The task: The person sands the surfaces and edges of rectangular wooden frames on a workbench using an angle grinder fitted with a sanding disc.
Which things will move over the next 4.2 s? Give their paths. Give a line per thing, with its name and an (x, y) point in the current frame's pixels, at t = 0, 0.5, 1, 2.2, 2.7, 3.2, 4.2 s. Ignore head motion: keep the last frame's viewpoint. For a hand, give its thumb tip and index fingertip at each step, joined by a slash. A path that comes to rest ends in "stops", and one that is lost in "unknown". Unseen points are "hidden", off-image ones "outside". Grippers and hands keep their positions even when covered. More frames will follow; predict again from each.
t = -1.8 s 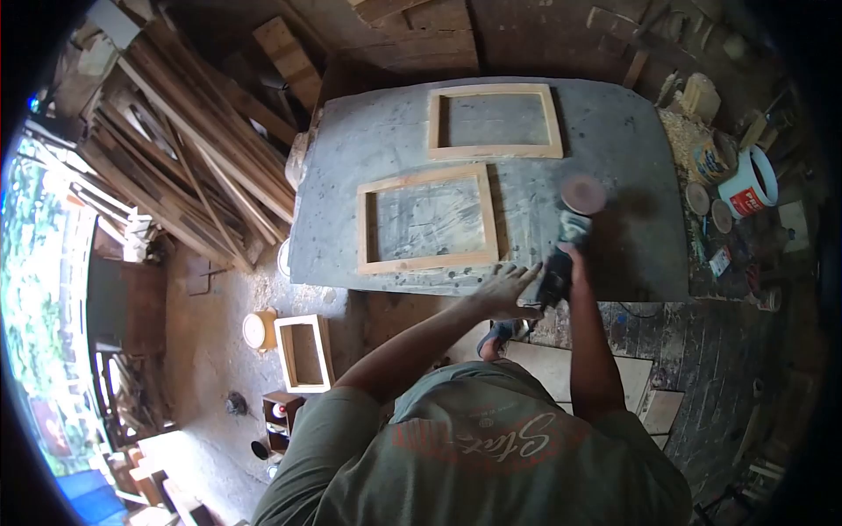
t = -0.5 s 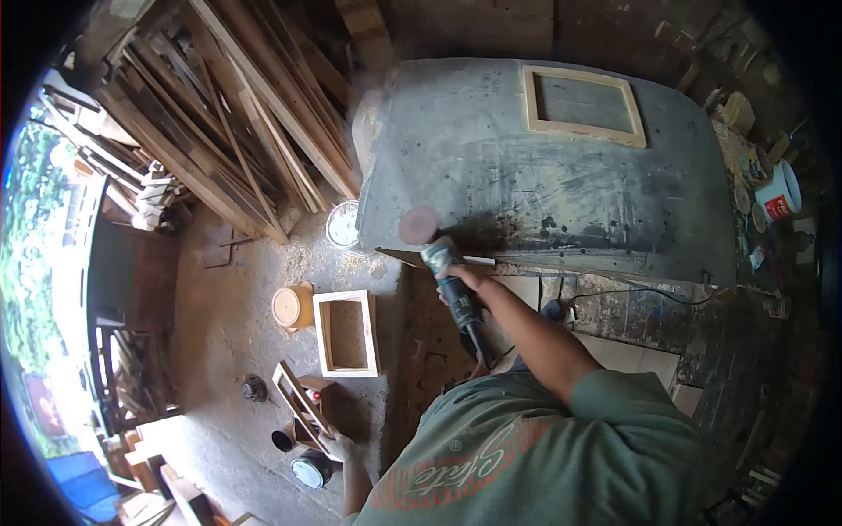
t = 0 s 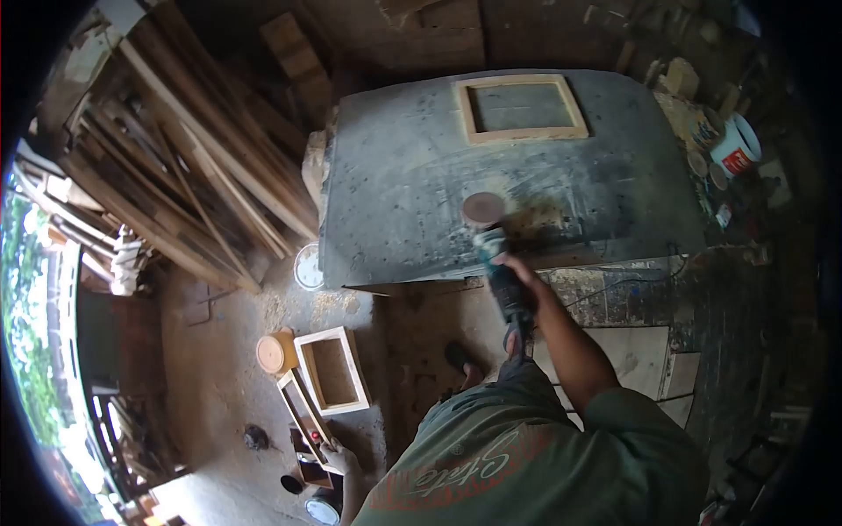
angle grinder with sanding disc: (496, 256) (533, 213) (470, 200) (502, 297) (623, 280) (546, 299) (559, 293)
rectangular wooden frame: (307, 417) (326, 379) (335, 425) (277, 300) (309, 272) (295, 300) (290, 321)
left hand: (331, 437)/(327, 438) (349, 416)/(344, 414) (357, 447)/(351, 448) (307, 356)/(295, 351) (327, 331)/(318, 325) (318, 349)/(308, 345) (319, 370)/(308, 363)
right hand: (495, 260)/(488, 279) (530, 214)/(523, 225) (469, 202)/(463, 218) (501, 304)/(496, 310) (621, 285)/(614, 294) (545, 309)/(538, 317) (566, 293)/(551, 308)

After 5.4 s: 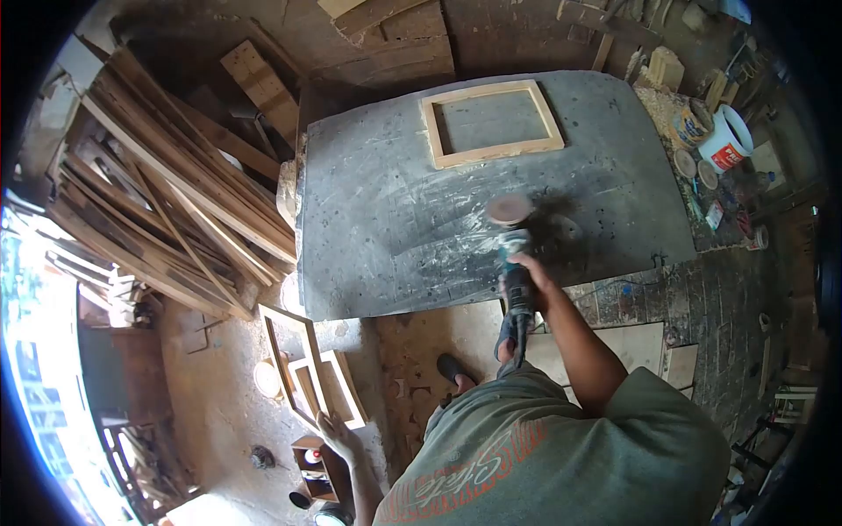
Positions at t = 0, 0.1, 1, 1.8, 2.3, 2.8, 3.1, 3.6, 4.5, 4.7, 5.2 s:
angle grinder with sanding disc: (514, 251) (467, 261) (637, 236) (590, 250) (543, 262) (459, 292) (498, 281) (431, 247) (428, 193) (449, 184) (416, 220)
rectangular wooden frame: (295, 370) (297, 367) (462, 234) (478, 222) stops
left hand: (333, 416)/(321, 412) (336, 415)/(322, 412) (457, 295)/(449, 280) (586, 329)/(567, 271) (537, 357)/(518, 293) (480, 290)/(489, 293) (520, 287)/(523, 288) (443, 235)/(447, 237) (440, 183)/(448, 188) (464, 176)/(467, 184) (426, 208)/(434, 212)
right hand: (511, 258)/(504, 272) (465, 266)/(463, 277) (634, 241)/(625, 252) (595, 252)/(575, 256) (543, 288)/(534, 270) (481, 321)/(487, 287) (504, 323)/(516, 292) (454, 264)/(451, 237) (449, 206)/(451, 185) (463, 209)/(470, 182) (441, 238)/(441, 213)

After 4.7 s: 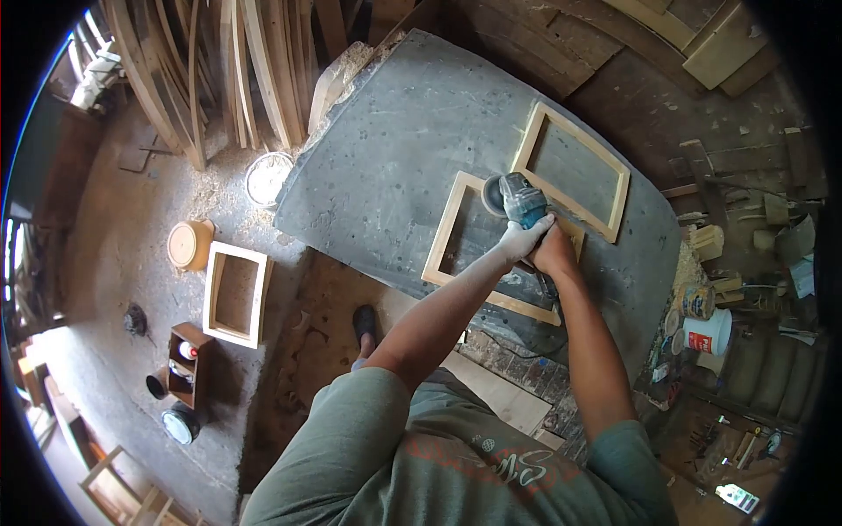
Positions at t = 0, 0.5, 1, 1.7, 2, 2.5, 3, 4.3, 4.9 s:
angle grinder with sanding disc: (525, 206) (478, 216) (473, 221) (526, 333) (487, 311) (505, 326) (515, 352) (577, 341) (597, 292)
left hand: (550, 216)/(534, 216) (505, 220)/(495, 220) (500, 228)/(489, 223) (547, 356)/(535, 334) (508, 327)/(504, 324) (515, 347)/(502, 342) (530, 376)/(518, 369) (590, 356)/(575, 355) (617, 304)/(594, 294)
right hand: (523, 241)/(544, 220) (489, 253)/(503, 227) (488, 262)/(500, 233) (512, 368)/(546, 345) (480, 354)/(505, 332) (493, 373)/(495, 364) (505, 394)/(506, 388) (574, 374)/(568, 371) (604, 321)/(590, 323)

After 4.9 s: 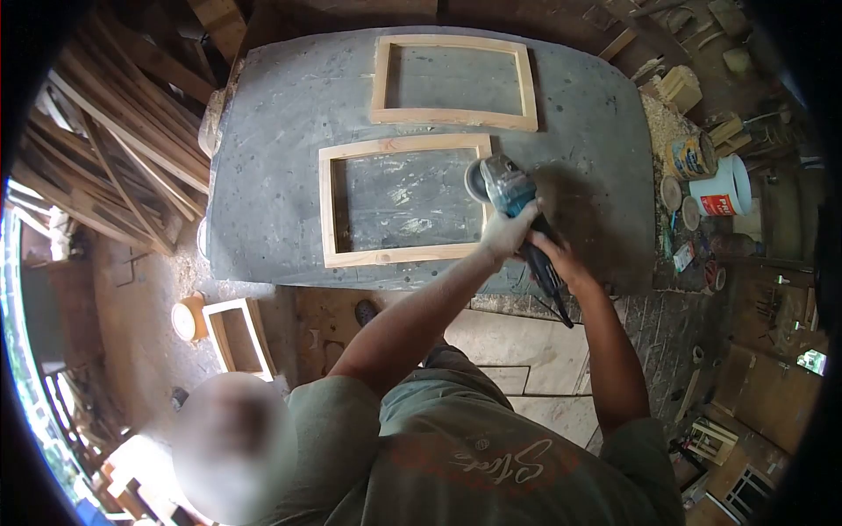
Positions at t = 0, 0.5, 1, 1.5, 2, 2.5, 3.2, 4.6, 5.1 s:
angle grinder with sanding disc: (513, 197) (486, 286) (438, 290) (471, 288) (422, 291) (511, 231) (352, 165) (493, 157) (504, 227)
left hand: (543, 202)/(521, 201) (507, 308)/(497, 304) (461, 307)/(460, 301) (497, 306)/(491, 307) (451, 299)/(450, 306) (542, 244)/(526, 248) (363, 155)/(375, 175) (517, 159)/(510, 178) (525, 234)/(517, 241)
right hand: (532, 231)/(525, 239) (490, 335)/(491, 327) (452, 338)/(459, 323) (481, 338)/(489, 322) (446, 336)/(457, 315) (522, 276)/(520, 275) (363, 190)/(376, 197) (507, 191)/(505, 203) (512, 272)/(512, 272)

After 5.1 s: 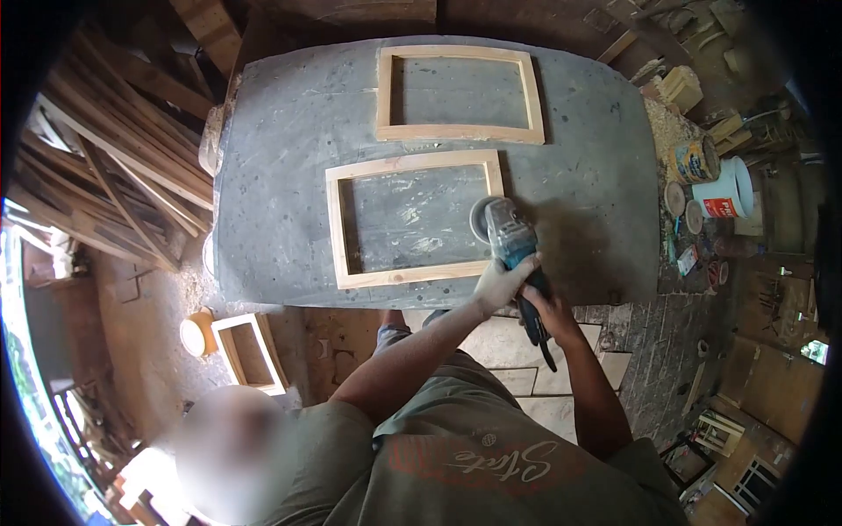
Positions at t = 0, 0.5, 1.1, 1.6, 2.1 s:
angle grinder with sanding disc: (514, 246) (417, 309) (521, 238) (381, 178) (383, 274)
left hand: (537, 256)/(527, 259) (441, 316)/(448, 318) (544, 250)/(534, 248) (397, 174)/(408, 194) (389, 286)/(402, 275)
right hand: (524, 290)/(523, 289) (443, 349)/(450, 327) (532, 280)/(529, 283) (393, 209)/(403, 220) (422, 308)/(424, 282)

